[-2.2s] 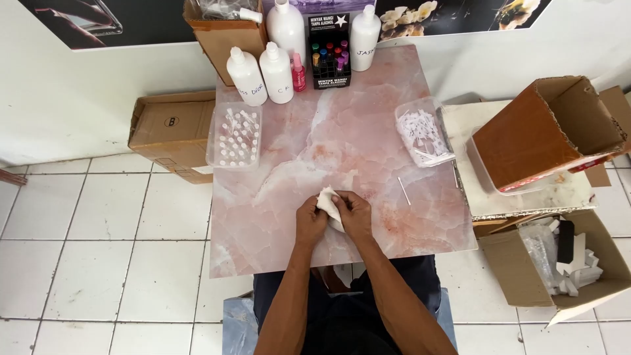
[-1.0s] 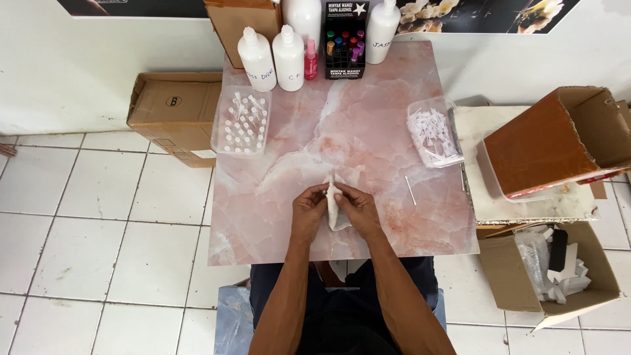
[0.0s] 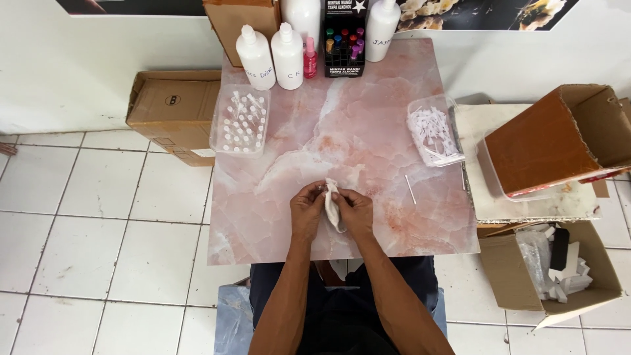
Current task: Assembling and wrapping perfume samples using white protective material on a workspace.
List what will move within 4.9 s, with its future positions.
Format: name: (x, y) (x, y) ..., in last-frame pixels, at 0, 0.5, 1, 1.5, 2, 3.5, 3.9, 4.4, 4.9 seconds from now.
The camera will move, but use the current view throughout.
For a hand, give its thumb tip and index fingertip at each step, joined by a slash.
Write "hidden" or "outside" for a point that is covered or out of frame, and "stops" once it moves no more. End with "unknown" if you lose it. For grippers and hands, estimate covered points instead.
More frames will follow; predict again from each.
small clear sample vial: (323, 188) (321, 188) (310, 182) (325, 184) (334, 189) (328, 189) stops
white cotton swab: (410, 189) (410, 189) (410, 189) (410, 189) (410, 189) (400, 188) (346, 184) (340, 180) (334, 183)
left hand: (330, 192)/(326, 181) (325, 189)/(324, 178) (318, 183)/(313, 179) (331, 187)/(326, 179) stops
right hand: (333, 192)/(333, 187) (331, 192)/(332, 190) (320, 208)/(320, 191) (347, 180)/(345, 176) (340, 192)/(340, 185) (405, 194)/(405, 194) (354, 182)/(354, 184) (347, 178)/(348, 181) (337, 181)/(336, 185)

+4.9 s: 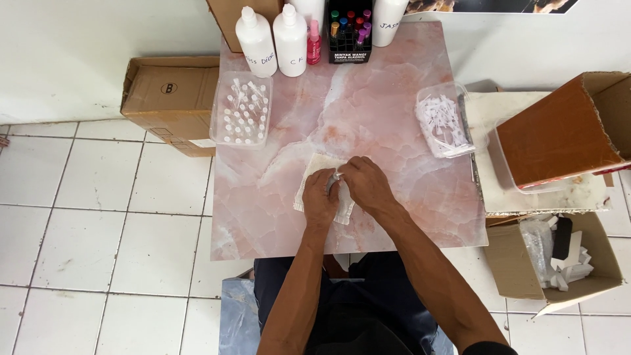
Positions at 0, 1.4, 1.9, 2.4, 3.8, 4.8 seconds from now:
right hand: (344, 173)/(343, 177) (348, 178)/(347, 180) (353, 178)/(355, 182) (353, 177)/(359, 187) (346, 186)/(343, 187) (348, 186)/(347, 184)

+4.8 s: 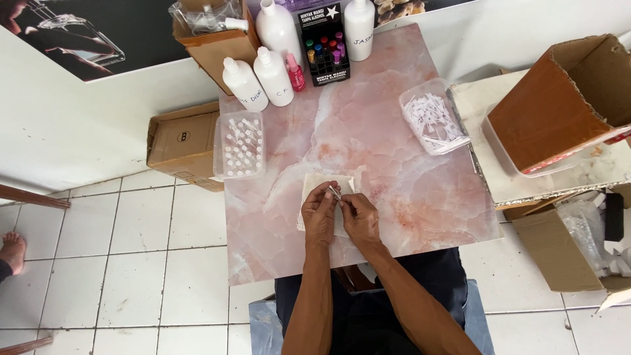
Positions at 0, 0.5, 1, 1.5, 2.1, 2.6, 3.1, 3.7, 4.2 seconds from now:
left hand: (332, 193)/(329, 183) (331, 198)/(325, 187) (334, 196)/(330, 185) (336, 197)/(327, 186) (330, 195)/(328, 187) (332, 196)/(326, 190) (331, 194)/(326, 189) (315, 193)/(317, 189) (332, 194)/(329, 189)

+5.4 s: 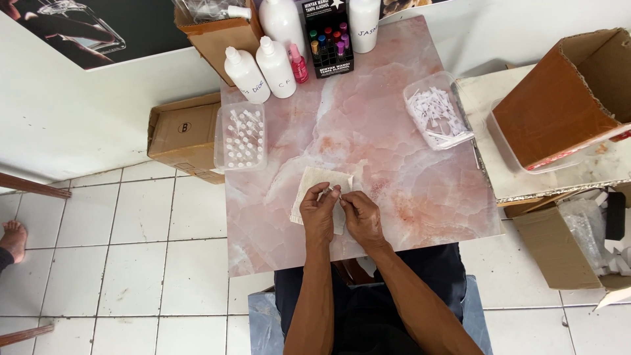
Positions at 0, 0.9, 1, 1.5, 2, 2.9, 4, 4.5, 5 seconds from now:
small clear sample vial: (327, 191) (322, 189) (324, 190) (320, 189) (328, 193) (328, 194) (332, 201) (328, 205) (327, 198)
white cotton swab: (340, 196) (336, 196) (336, 194) (333, 197) (355, 195) (343, 203) (345, 207) (342, 209) (334, 202)
left hand: (338, 192)/(328, 184) (322, 191)/(321, 182) (323, 190)/(323, 182) (322, 190)/(313, 182) (323, 193)/(320, 186) (332, 196)/(324, 186) (343, 198)/(332, 191) (334, 202)/(327, 192) (333, 203)/(327, 193)
right hand: (342, 199)/(338, 200) (341, 199)/(338, 200) (342, 199)/(338, 200) (340, 202)/(338, 203) (346, 194)/(347, 192) (351, 201)/(338, 210) (348, 207)/(344, 208) (352, 206)/(346, 210) (338, 211)/(338, 209)

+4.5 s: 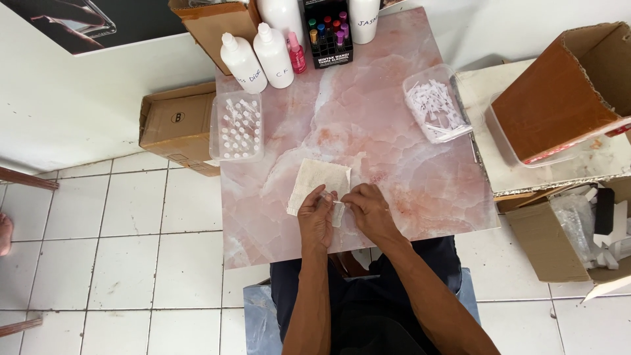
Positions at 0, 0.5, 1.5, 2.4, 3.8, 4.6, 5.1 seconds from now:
white cotton swab: (339, 202) (331, 196) (333, 194) (328, 197) (327, 201) (336, 198) (346, 195)
left hand: (331, 196)/(324, 186) (330, 196)/(324, 187) (324, 188)/(317, 182) (324, 193)/(318, 183) (318, 195)/(310, 190) (333, 198)/(324, 188) (345, 202)/(333, 193)
right hand: (349, 199)/(343, 203) (335, 205)/(335, 203) (344, 196)/(341, 197) (332, 205)/(329, 201) (331, 205)/(327, 201) (345, 204)/(340, 201) (359, 195)/(351, 193)

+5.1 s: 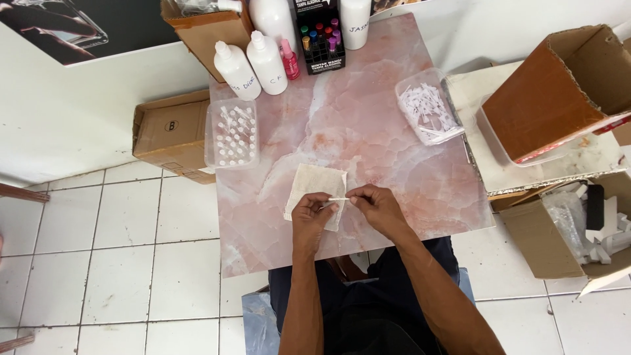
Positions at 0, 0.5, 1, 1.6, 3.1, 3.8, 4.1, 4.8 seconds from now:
small clear sample vial: (324, 202) (333, 197) (332, 188) (345, 185) (354, 171) (354, 171) (354, 171) hidden
white cotton swab: (340, 199) (348, 189) (385, 179) hidden (416, 183) stops
left hand: (339, 206)/(327, 197) (341, 201)/(336, 189) (339, 186)/(330, 178) (354, 186)/(339, 173) (414, 125)/(417, 124) (417, 125)/(421, 109) (444, 105)/(446, 103) (353, 227)/(360, 234)
right hand: (353, 198)/(346, 196) (353, 181)/(349, 180) (381, 181)/(382, 178) (403, 178)/(406, 173) (426, 120)/(421, 119) (435, 111)/(426, 107) (456, 95)/(453, 86) (423, 143)/(423, 125)

